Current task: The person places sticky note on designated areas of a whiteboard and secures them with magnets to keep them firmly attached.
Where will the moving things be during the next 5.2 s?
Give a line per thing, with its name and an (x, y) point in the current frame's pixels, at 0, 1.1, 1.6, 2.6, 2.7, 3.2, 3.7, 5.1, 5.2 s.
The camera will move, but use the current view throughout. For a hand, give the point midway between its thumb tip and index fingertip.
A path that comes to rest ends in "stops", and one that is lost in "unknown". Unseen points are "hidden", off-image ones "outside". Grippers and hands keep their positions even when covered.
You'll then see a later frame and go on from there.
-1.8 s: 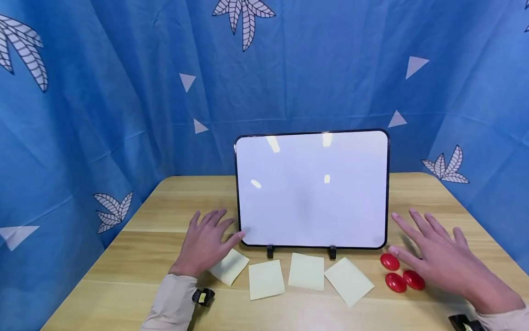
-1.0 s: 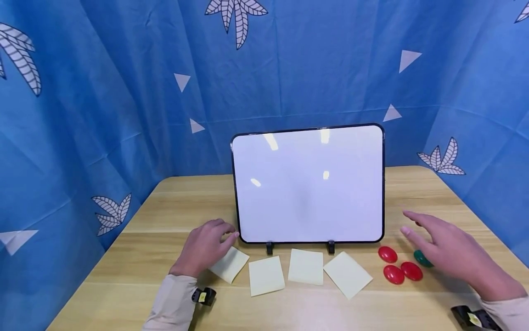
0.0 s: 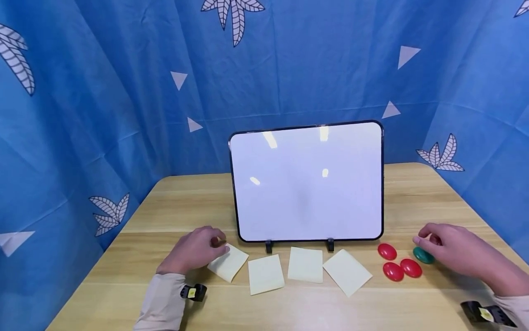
pale yellow sticky note: (228, 262) (227, 260) (227, 257) (228, 249) (228, 247) (227, 247) (227, 243) (224, 219) (223, 217)
green round magnet: (424, 255) (423, 254) (422, 253) (416, 251) (416, 251) (413, 250) (412, 248) (411, 243) (410, 242)
left hand: (223, 247) (224, 251) (224, 250) (224, 240) (224, 238) (221, 237) (217, 232) (210, 221) (209, 220)
right hand: (413, 241) (420, 255) (419, 257) (413, 253) (412, 253) (410, 252) (409, 252) (407, 246) (406, 245)

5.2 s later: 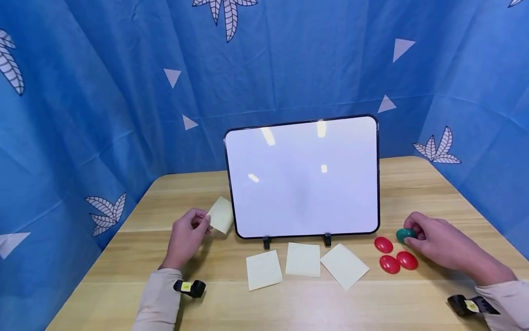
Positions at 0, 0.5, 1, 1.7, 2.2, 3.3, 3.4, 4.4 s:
pale yellow sticky note: (220, 215) (217, 210) (215, 205) (211, 198) (225, 199) (264, 195) (268, 194) (296, 188)
green round magnet: (406, 236) (401, 233) (399, 233) (397, 232) (395, 230) (390, 228) (390, 227) (388, 223)
left hand: (205, 218) (200, 214) (198, 211) (198, 209) (215, 213) (250, 207) (255, 207) (284, 198)
right hand: (402, 239) (396, 235) (395, 233) (394, 232) (393, 230) (389, 227) unknown

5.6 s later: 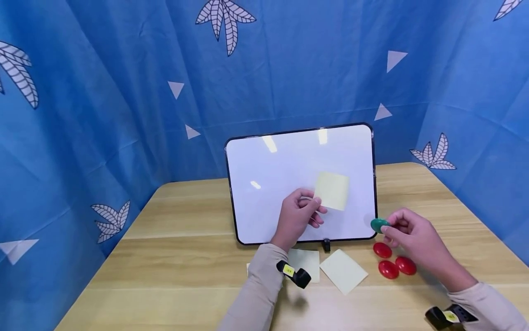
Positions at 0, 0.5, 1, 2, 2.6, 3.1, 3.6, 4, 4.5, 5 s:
pale yellow sticky note: (331, 190) (338, 188) (349, 194) (353, 188) (352, 184) (353, 184) (351, 182) stops
green round magnet: (380, 225) (381, 220) (379, 209) (364, 182) (358, 175) (356, 173) (354, 170) (354, 167) stops
left hand: (317, 199) (326, 198) (336, 202) (341, 200) (339, 199) (340, 200) (339, 199) (339, 196) stops
right hand: (382, 226) (383, 222) (382, 211) (366, 182) (361, 176) (358, 172) (357, 167) (358, 164) (360, 162) (361, 161)

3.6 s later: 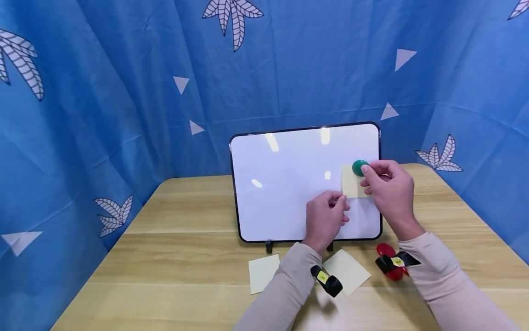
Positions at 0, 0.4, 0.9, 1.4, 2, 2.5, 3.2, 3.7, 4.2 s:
right hand: (364, 166) (365, 162) (367, 161) (368, 159) (367, 161) (371, 157) (368, 158) stops

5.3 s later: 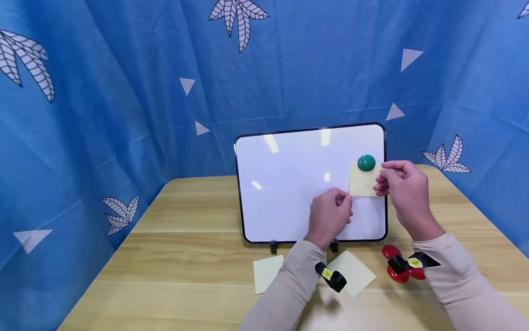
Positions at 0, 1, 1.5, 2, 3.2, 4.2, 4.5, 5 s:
left hand: (350, 199) (340, 212) (328, 224) (318, 231) (282, 243) (279, 260) (277, 258) (279, 254)
right hand: (380, 166) (389, 205) (385, 220) (383, 238) (384, 253) stops

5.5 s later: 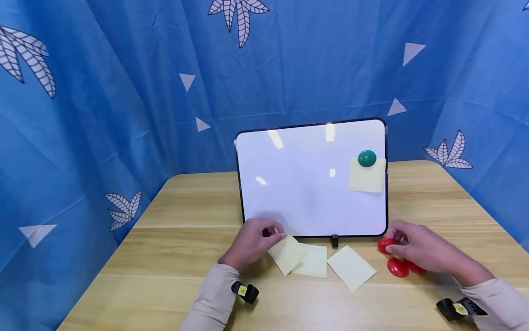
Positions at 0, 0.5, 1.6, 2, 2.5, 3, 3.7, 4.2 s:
pale yellow sticky note: (286, 254) (289, 247) (289, 238) (289, 235) (289, 233) (292, 228) (292, 220) (294, 220)
left hand: (281, 238) (281, 234) (277, 226) (275, 223) (275, 222) (277, 221) stops

